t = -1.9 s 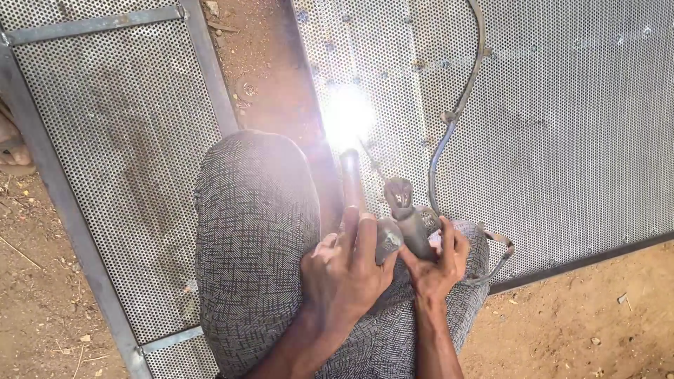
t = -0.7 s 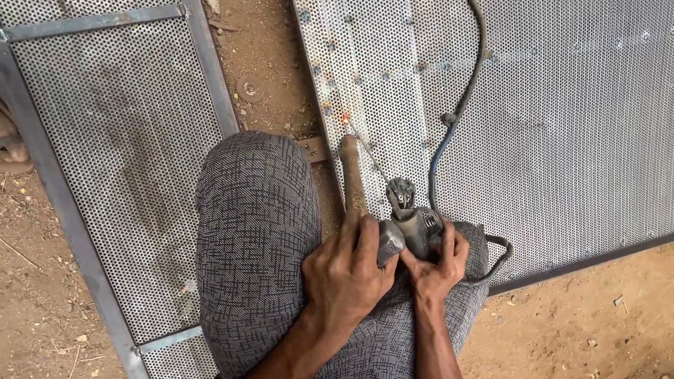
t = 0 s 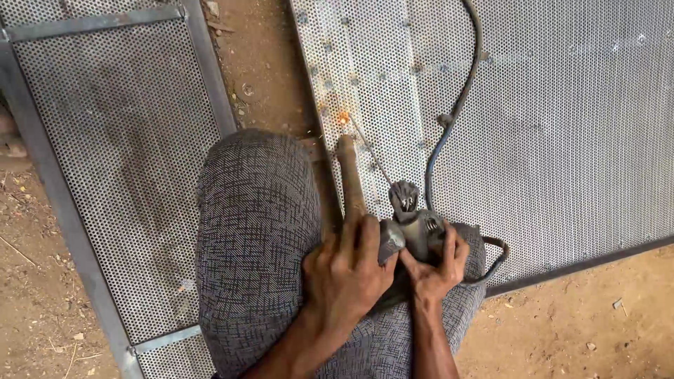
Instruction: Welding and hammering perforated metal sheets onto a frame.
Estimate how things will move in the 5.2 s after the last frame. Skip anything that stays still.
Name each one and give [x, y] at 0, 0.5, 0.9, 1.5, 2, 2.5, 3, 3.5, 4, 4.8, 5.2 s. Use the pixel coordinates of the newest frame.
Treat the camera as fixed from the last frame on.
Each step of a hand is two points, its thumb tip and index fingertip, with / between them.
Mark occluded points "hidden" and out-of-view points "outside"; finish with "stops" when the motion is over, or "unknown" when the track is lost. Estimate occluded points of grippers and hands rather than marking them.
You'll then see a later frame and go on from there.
wooden-handled hammer: [355, 202] [356, 201] [356, 201] [354, 201] [355, 202] [360, 227] [359, 246] [359, 263] [360, 254] [356, 251] [343, 239]
welding electrode holder with rod and cable: [415, 230] [408, 226] [407, 225] [415, 228] [409, 225] [489, 266] outside hidden hidden [465, 278] [424, 239]
left hand: [394, 241]/[371, 219] [392, 235]/[370, 217] [395, 236]/[370, 217] [392, 237]/[370, 216] [394, 239]/[370, 217] [381, 272]/[366, 248] [379, 290]/[362, 267] [378, 307]/[365, 284] [378, 303]/[365, 277] [390, 306]/[371, 271] [374, 277]/[354, 253]
right hand: [396, 242]/[444, 219] [395, 243]/[440, 219] [395, 241]/[439, 218] [397, 241]/[443, 220] [397, 241]/[442, 219] [462, 265]/[518, 265] [554, 365]/[571, 374] unknown

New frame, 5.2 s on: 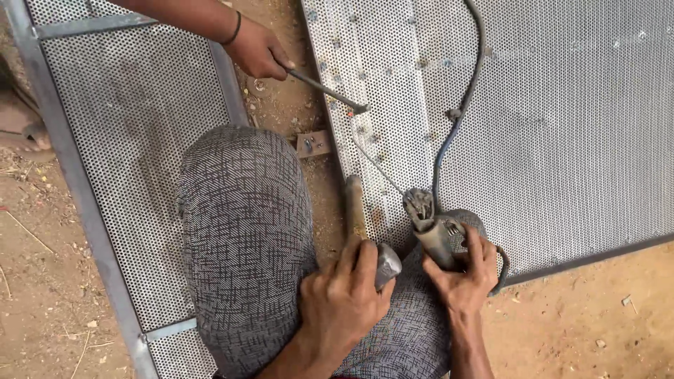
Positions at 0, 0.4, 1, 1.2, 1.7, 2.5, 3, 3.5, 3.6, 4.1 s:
wooden-handled hammer: [357, 230] [357, 229] [359, 230] [359, 229] [359, 229] [413, 205] [364, 170] [370, 170] [374, 168] [368, 182]
welding electrode holder with rod and cable: [434, 236] [418, 240] [414, 239] [416, 238] [540, 366] hidden hidden hidden hidden hidden
left hand: [387, 268]/[367, 243] [389, 267]/[368, 245] [389, 268]/[368, 243] [390, 266]/[368, 243] [383, 266]/[366, 244] [421, 265]/[418, 220] [250, 182]/[215, 150] [230, 202]/[196, 170] [250, 190]/[212, 159] [325, 237]/[302, 202]
right hand: [426, 254]/[470, 226] [408, 260]/[448, 229] [406, 259]/[443, 227] [411, 260]/[449, 228] [575, 334]/[591, 337] [402, 212]/[401, 198] [354, 155]/[363, 148] [367, 155]/[368, 158] [364, 154]/[369, 154] [361, 171]/[370, 159]

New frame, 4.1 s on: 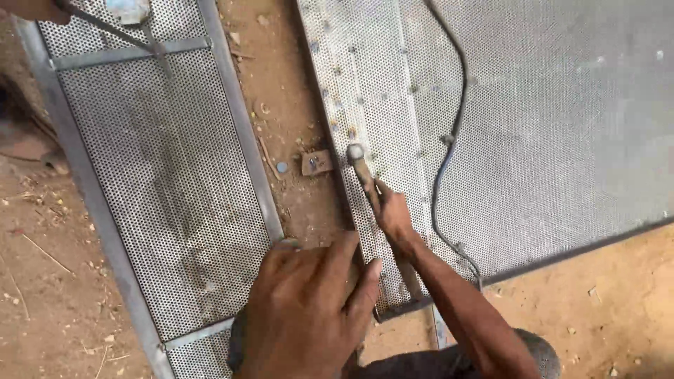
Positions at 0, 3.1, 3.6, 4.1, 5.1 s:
wooden-handled hammer: [377, 202] hidden [387, 268] [394, 253] [392, 246]
welding electrode holder with rod and cable: hidden [469, 283] [482, 296] [503, 316] [434, 253]
right hand: [371, 192]/[378, 180] [491, 283]/[496, 268] unknown

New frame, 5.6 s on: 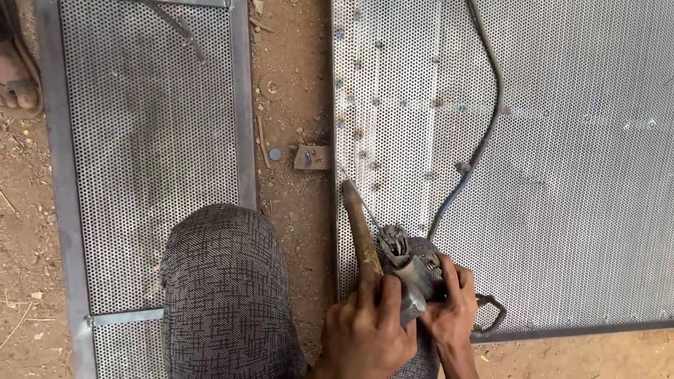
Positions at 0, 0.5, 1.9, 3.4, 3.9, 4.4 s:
welding electrode holder with rod and cable: [412, 274] [410, 273] [440, 239] [412, 230] [410, 224] [403, 237]
left hand: [405, 301]/[388, 277] [406, 300]/[388, 279] [402, 311]/[385, 286] [401, 321]/[389, 301] [407, 332]/[393, 298] [405, 333]/[390, 296]
right hand: [407, 287]/[442, 255] [408, 287]/[441, 254] [431, 268]/[466, 232] [409, 248]/[435, 210] [402, 247]/[432, 202] [398, 259]/[422, 214]

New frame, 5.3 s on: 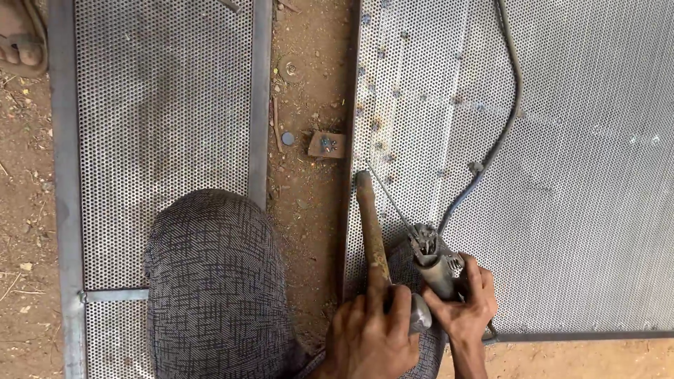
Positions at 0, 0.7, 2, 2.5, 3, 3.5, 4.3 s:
welding electrode holder with rod and cable: [436, 271] [429, 266] [429, 266] [427, 266] [427, 266] [428, 265] outside
left hand: [407, 319]/[393, 294] [410, 317]/[395, 292] [405, 320]/[392, 285] [403, 315]/[393, 292] [404, 320]/[393, 291] [409, 323]/[395, 289] [406, 312]/[395, 280]
right hand: [428, 280]/[466, 253] [419, 281]/[457, 249] [419, 280]/[457, 248] [417, 282]/[457, 247] [416, 281]/[456, 245] [418, 278]/[456, 245] [511, 371]/[534, 373]

